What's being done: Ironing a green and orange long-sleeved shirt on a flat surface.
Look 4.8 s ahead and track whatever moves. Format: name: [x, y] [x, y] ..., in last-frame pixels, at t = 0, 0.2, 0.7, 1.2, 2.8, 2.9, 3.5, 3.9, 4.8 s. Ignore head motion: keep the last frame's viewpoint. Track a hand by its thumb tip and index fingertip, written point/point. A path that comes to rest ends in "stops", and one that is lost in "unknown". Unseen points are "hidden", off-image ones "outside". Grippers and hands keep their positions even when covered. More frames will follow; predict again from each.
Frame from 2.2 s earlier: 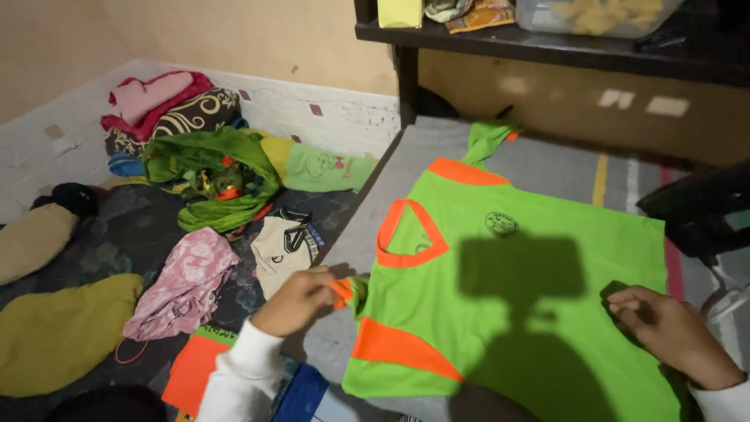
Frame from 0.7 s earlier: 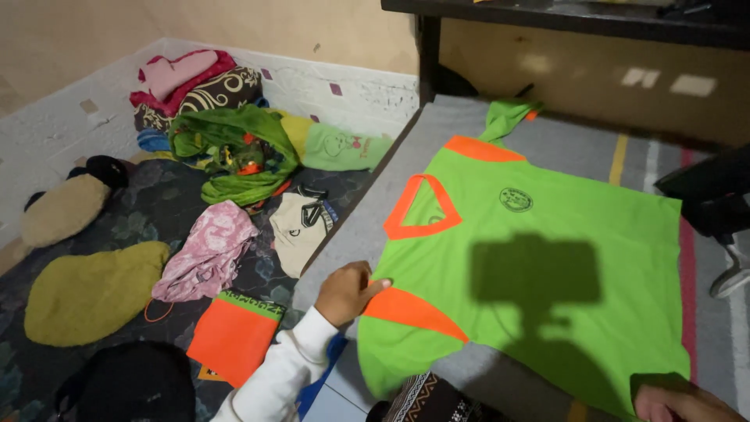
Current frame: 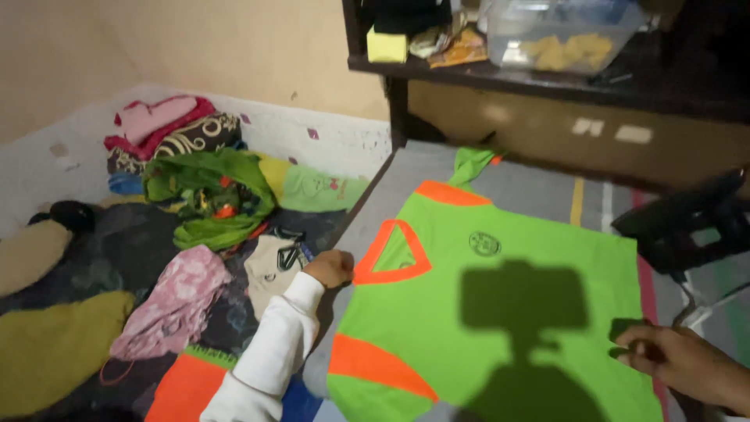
black electric iron: [686, 229] [686, 229] [686, 229] [686, 229] [609, 261] [574, 302] [409, 319] [485, 369] [373, 325]
left hand: [355, 271]/[351, 266] [376, 215]/[367, 217] [408, 196]/[400, 191] [461, 185]/[447, 177] [345, 282]/[334, 264] [347, 281]/[335, 261] [344, 279]/[329, 257] [339, 312]/[321, 283] [326, 339]/[304, 309]
right hand: [620, 357]/[620, 346] [617, 289]/[619, 287] [568, 269]/[579, 245] [567, 280]/[572, 267] [594, 263]/[603, 254] [570, 295]/[583, 275] [383, 315]/[396, 283] [455, 361]/[474, 324] [350, 323]/[365, 290]

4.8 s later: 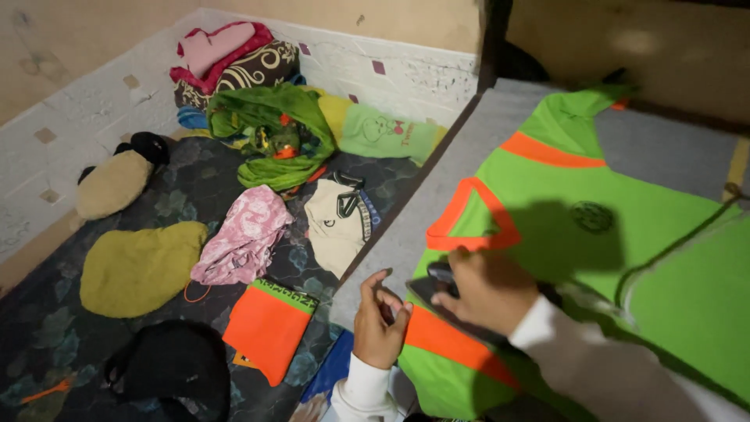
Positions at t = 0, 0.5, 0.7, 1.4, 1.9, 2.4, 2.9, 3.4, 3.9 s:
black electric iron: [475, 307] [465, 296] [541, 348] [439, 280] outside outside outside [560, 328] [724, 402]
left hand: [407, 304]/[385, 271] [406, 305]/[385, 273] [406, 306]/[385, 273] [383, 291]/[351, 269] [466, 299]/[459, 262] [463, 303]/[455, 262] [459, 302]/[449, 262] [450, 295]/[426, 255] [446, 299]/[433, 258]
right hand: [437, 294]/[455, 260] [428, 288]/[452, 260] [500, 339]/[519, 296] [398, 276]/[418, 252] outside/[694, 410] outside/[603, 401] outside [508, 316]/[534, 292] [666, 363]/[711, 337]

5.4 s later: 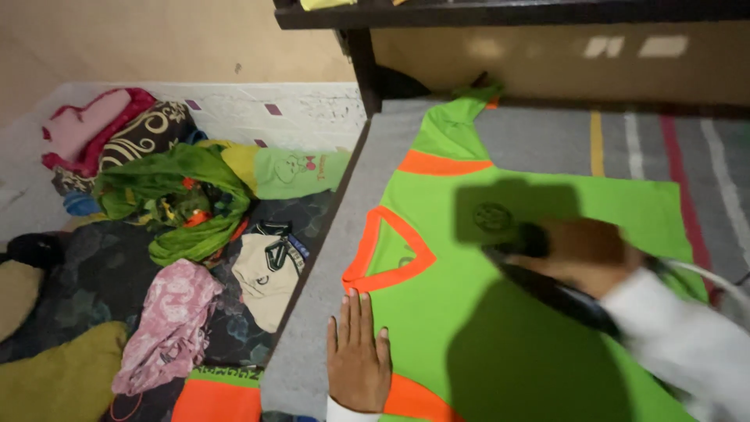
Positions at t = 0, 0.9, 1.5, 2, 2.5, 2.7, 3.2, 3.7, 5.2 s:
black electric iron: [557, 275] [513, 276] [429, 184] [600, 218] [616, 217] [525, 195] [644, 214] [600, 385] [657, 183]
right hand: [512, 264]/[536, 232] [471, 265]/[491, 238] [393, 177]/[412, 158] [561, 203]/[606, 189] [575, 205]/[617, 191] [486, 190]/[517, 169] [603, 197]/[660, 185] [583, 349]/[609, 307] [653, 112]/[688, 97]

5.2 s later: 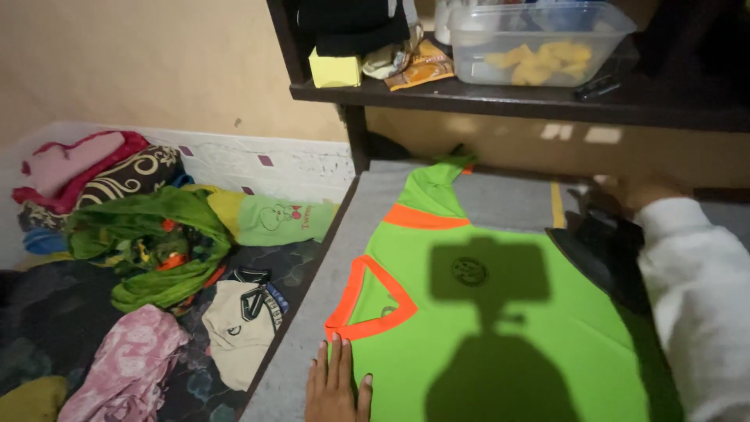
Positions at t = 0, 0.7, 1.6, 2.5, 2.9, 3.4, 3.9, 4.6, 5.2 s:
black electric iron: [607, 249] [517, 421] outside [510, 403] [496, 283] [486, 353] [360, 328] [520, 333] [395, 263]
left hand: [366, 378]/[342, 343] [360, 375]/[338, 338] [360, 378]/[338, 342] [360, 382]/[338, 344] [363, 384]/[340, 345] [364, 379]/[332, 342] [320, 377]/[269, 357] [373, 378]/[342, 340] [375, 380]/[339, 342]
right hand: [600, 189]/[626, 179] outside/[503, 373] outside/[545, 411] [488, 417]/[497, 374] [463, 283]/[483, 261] [456, 354]/[469, 319] [330, 339]/[348, 310] [483, 320]/[509, 294] [366, 255]/[388, 239]

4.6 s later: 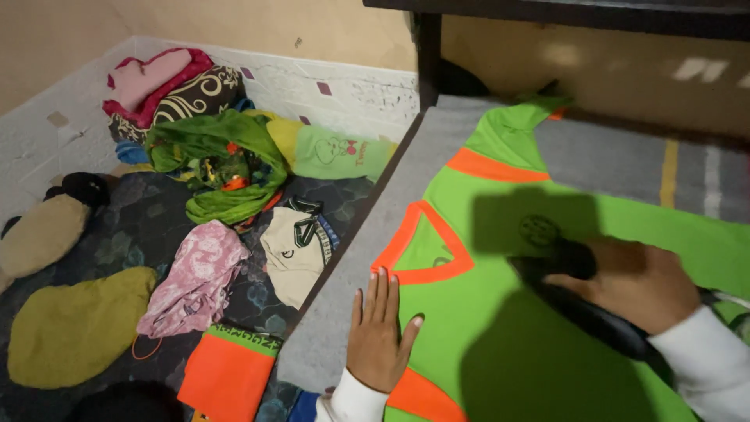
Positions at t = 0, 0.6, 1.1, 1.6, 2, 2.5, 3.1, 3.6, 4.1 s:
black electric iron: [592, 299] [453, 207] [595, 330] [428, 308] [493, 358] [402, 349] [533, 412] [377, 353] outside
left hand: [418, 319]/[389, 277] [419, 321]/[386, 279] [419, 321]/[386, 277] [333, 322]/[324, 297] [343, 341]/[343, 352] [362, 391]/[338, 369] [358, 389]/[337, 363] [322, 357]/[293, 346] [425, 342]/[408, 296]
right hand: [549, 279]/[585, 255] [422, 195]/[448, 180] [556, 311]/[587, 275] [397, 320]/[413, 286] [459, 365]/[478, 322] [374, 362]/[390, 323] [494, 415]/[521, 375] [357, 358]/[373, 331] outside/[619, 417]

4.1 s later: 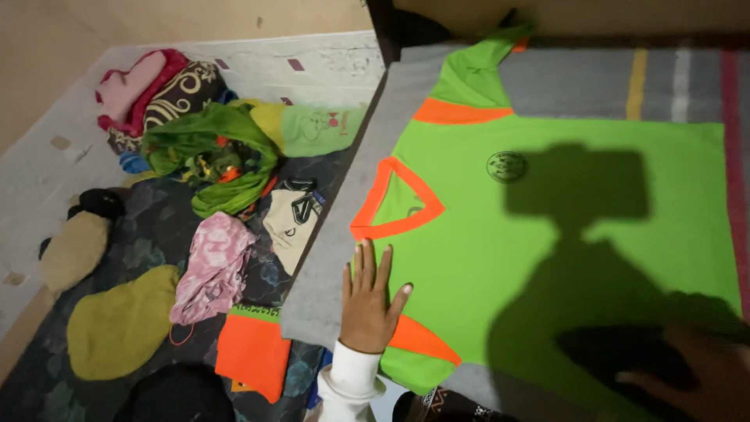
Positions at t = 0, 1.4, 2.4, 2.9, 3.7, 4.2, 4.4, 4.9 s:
black electric iron: [645, 369] [466, 306] [687, 294] [504, 233] [502, 189] [448, 148] [533, 159] [732, 170]
left hand: [408, 287]/[387, 249] [347, 296]/[297, 275] [418, 289]/[386, 250] [413, 291]/[380, 251] [414, 288]/[378, 251] [415, 294]/[379, 256] stops
right hand: [592, 367]/[602, 327] [429, 314]/[448, 276] [652, 265]/[714, 256] [466, 223]/[494, 201] [466, 185]/[496, 158] [418, 143]/[442, 120] [494, 147]/[531, 123] [706, 156]/[740, 145]

